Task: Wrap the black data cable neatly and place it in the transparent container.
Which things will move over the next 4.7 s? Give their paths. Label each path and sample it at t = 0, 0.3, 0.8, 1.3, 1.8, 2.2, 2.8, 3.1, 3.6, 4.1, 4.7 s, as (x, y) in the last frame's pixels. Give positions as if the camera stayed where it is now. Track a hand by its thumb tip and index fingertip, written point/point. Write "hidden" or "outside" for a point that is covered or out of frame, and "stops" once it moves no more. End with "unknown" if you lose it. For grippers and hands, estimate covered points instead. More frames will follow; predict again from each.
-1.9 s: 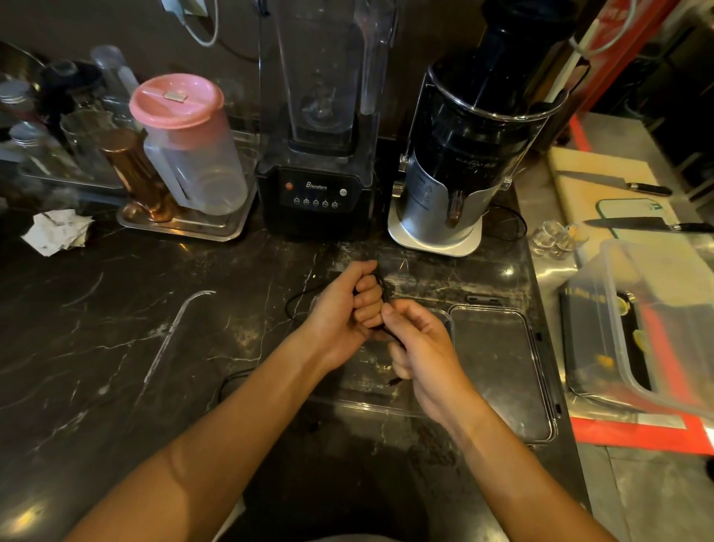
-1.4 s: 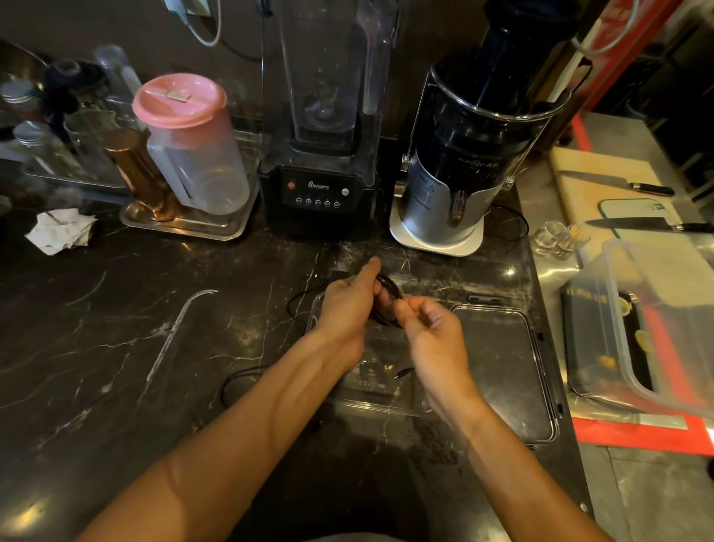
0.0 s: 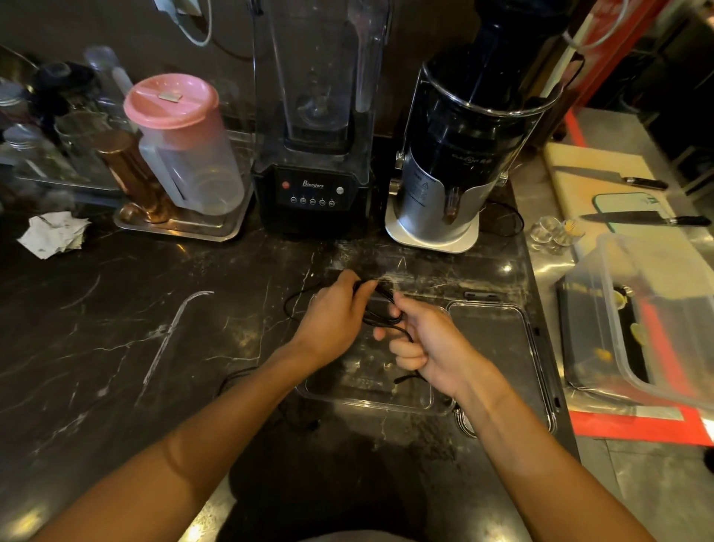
black data cable: (379, 306) (378, 311) (375, 307) (375, 309) (375, 309) (369, 319) (373, 326) (372, 328) (387, 317) (385, 310) (395, 299)
left hand: (369, 284)/(366, 291) (368, 291)/(369, 300) (363, 285)/(365, 291) (361, 288)/(370, 297) (360, 288)/(368, 297) (361, 302)/(365, 315) (383, 302)/(385, 340) (381, 308)/(389, 339) (381, 311)/(383, 334) (377, 301)/(378, 328) (390, 290)/(402, 319)
right hand: (395, 294)/(396, 316) (392, 298)/(395, 317) (377, 305)/(380, 316) (390, 300)/(383, 311) (383, 306)/(383, 309) (386, 310)/(388, 323) (387, 313)/(388, 325) (387, 313)/(388, 324) (388, 323)/(389, 319) (395, 317)/(408, 329) (395, 285)/(394, 290)

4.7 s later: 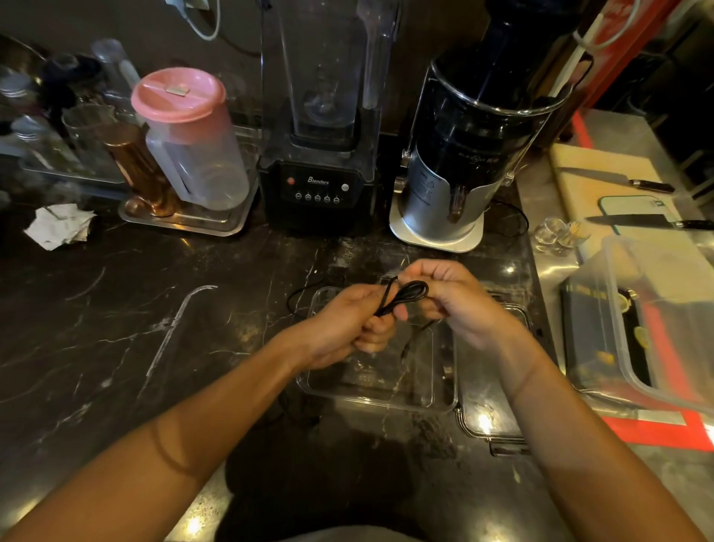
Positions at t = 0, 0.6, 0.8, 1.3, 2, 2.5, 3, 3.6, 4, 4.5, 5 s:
black data cable: (399, 296) (403, 296) (406, 296) (412, 301) (409, 299) (405, 287) (388, 291) (407, 304) (419, 308) (390, 297) (419, 306)
left hand: (394, 288)/(405, 316) (394, 284)/(402, 303) (399, 284)/(406, 304) (407, 284)/(411, 305) (405, 280)/(412, 303) (395, 267)/(406, 294) (376, 272)/(375, 299) (395, 292)/(398, 309) (408, 299)/(416, 313) (383, 291)/(384, 295) (408, 300)/(415, 307)
right hand: (399, 282)/(398, 288) (409, 282)/(407, 288) (412, 277)/(412, 286) (418, 273)/(418, 280) (409, 279)/(407, 284) (407, 279)/(405, 287) (394, 304)/(399, 329) (401, 290)/(406, 288) (410, 291)/(413, 295) (390, 312)/(387, 336) (417, 281)/(418, 290)

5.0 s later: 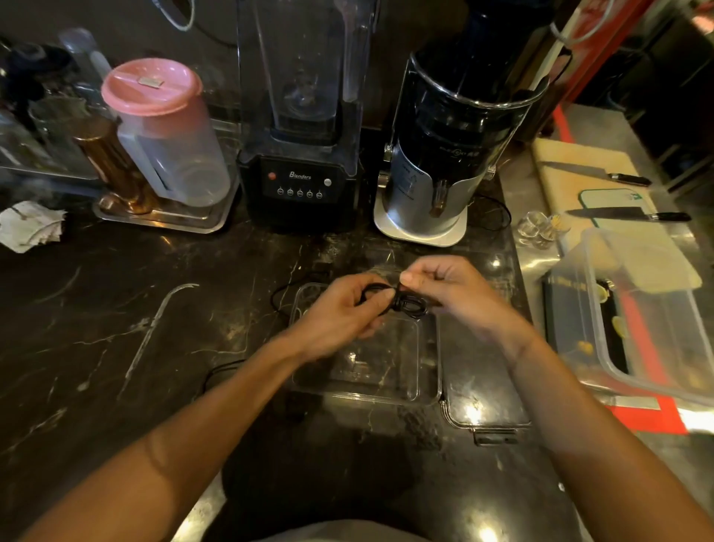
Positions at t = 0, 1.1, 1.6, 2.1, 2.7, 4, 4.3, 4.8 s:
black data cable: (402, 301) (390, 319) (383, 284) (383, 285) (371, 280) (371, 293) (380, 289) (384, 275)
left hand: (390, 294)/(397, 301) (392, 317)/(400, 311) (385, 292)/(403, 291) (386, 287)/(405, 290) (378, 283)/(386, 278) (367, 270)/(385, 276) (376, 271)/(388, 279) (388, 272)/(392, 276)
right hand: (399, 276)/(400, 284) (389, 292)/(395, 319) (402, 284)/(392, 290) (403, 285)/(398, 281) (389, 285)/(387, 289) (394, 280)/(385, 292) (403, 278)/(388, 288) (401, 277)/(396, 291)

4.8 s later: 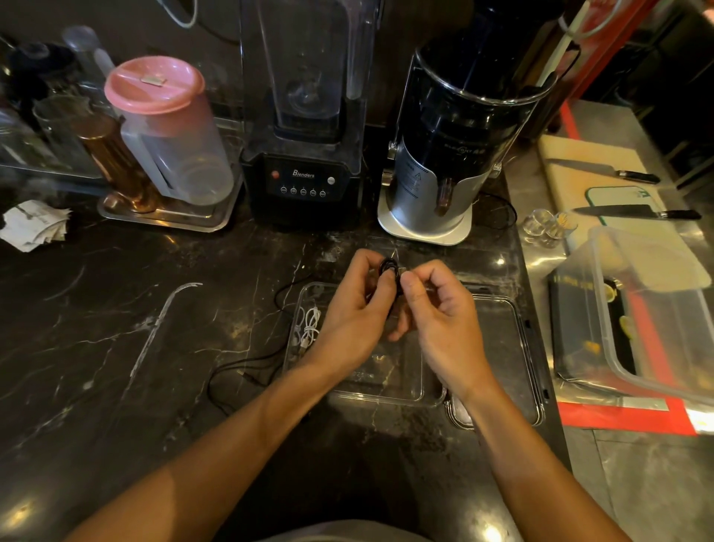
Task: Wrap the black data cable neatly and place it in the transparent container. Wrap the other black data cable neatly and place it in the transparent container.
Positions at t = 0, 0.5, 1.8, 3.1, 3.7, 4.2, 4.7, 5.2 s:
black data cable: (388, 275) (401, 275) (390, 302) (343, 326) (336, 331) (324, 325) stops
black data cable: (264, 358) (264, 358) (264, 358) (264, 358) (264, 358) (264, 358) (264, 358) (243, 388)
left hand: (392, 272)/(396, 276) (404, 267)/(406, 273) (388, 304)/(392, 297) (331, 339)/(343, 327) (323, 328)/(336, 326) (252, 351)/(250, 336) (256, 363)/(260, 356) (229, 361)/(239, 363)
right hand: (405, 277)/(401, 291) (415, 272)/(405, 287) (394, 275)/(392, 296) (345, 335)/(345, 336) (348, 335)/(342, 332) (363, 322)/(357, 323) (264, 401)/(264, 398) (262, 418)/(264, 414)

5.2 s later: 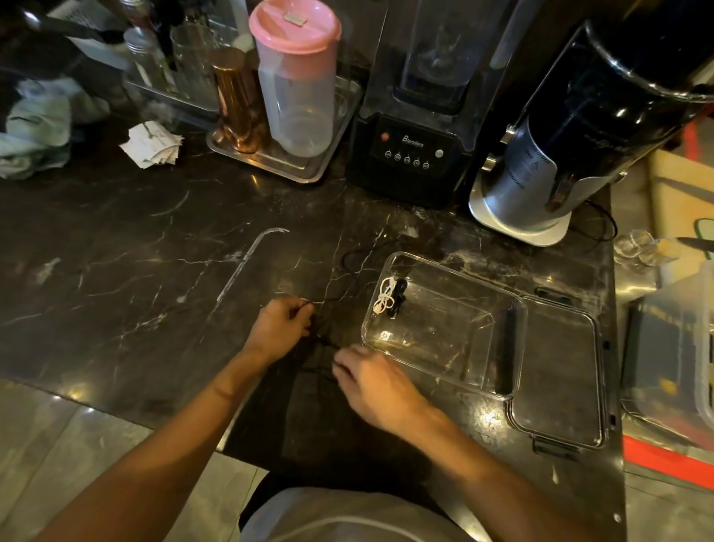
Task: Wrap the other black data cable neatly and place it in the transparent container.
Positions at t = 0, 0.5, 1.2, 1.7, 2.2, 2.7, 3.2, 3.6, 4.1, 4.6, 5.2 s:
black data cable: (319, 335) (350, 282) (405, 284) (392, 304) (482, 326) (515, 322) (527, 337) (529, 341) (489, 349) (473, 321) (499, 327)
left hand: (308, 308)/(315, 312) (314, 284)/(321, 293) (331, 369)/(314, 318) (341, 345)/(336, 343) (487, 305)/(498, 295) (514, 317)/(502, 281) (497, 312)/(493, 331) (553, 256)/(568, 268) (501, 229)/(529, 251) (480, 226)/(524, 242) (491, 269)/(500, 288)
right hand: (337, 366)/(337, 364) (473, 220)/(459, 203) (534, 255)/(521, 248) (454, 325)/(446, 335) (478, 342)/(470, 353) (564, 297)/(547, 288) (607, 268)/(590, 272) (566, 275)/(551, 292) (498, 292)/(482, 318) (469, 319)/(493, 343) (506, 259)/(508, 282)

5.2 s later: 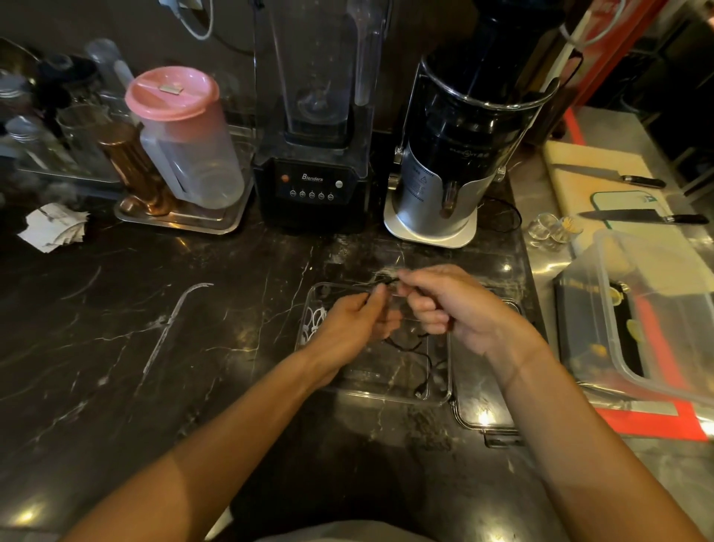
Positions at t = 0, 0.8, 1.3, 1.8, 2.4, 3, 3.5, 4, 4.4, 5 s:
black data cable: (402, 340) (370, 330) (381, 332) (369, 309) (387, 308) (390, 309) (380, 323) (378, 295) (384, 298) (384, 299)
left hand: (385, 287)/(404, 300) (366, 259)/(394, 269) (400, 285)/(422, 314) (365, 257)/(389, 261) (388, 303)/(406, 313) (379, 270)/(403, 273) (399, 299)/(412, 321) (382, 267)/(403, 279) (371, 262)/(393, 271) (377, 259)/(387, 284)
right hand: (396, 275)/(400, 296) (376, 342)/(405, 371) (387, 275)/(404, 303) (370, 327)/(364, 358) (409, 262)/(412, 286) (381, 337)/(399, 369) (404, 302)/(419, 322) (393, 283)/(390, 308) (381, 319)/(384, 328) (390, 307)/(380, 310)

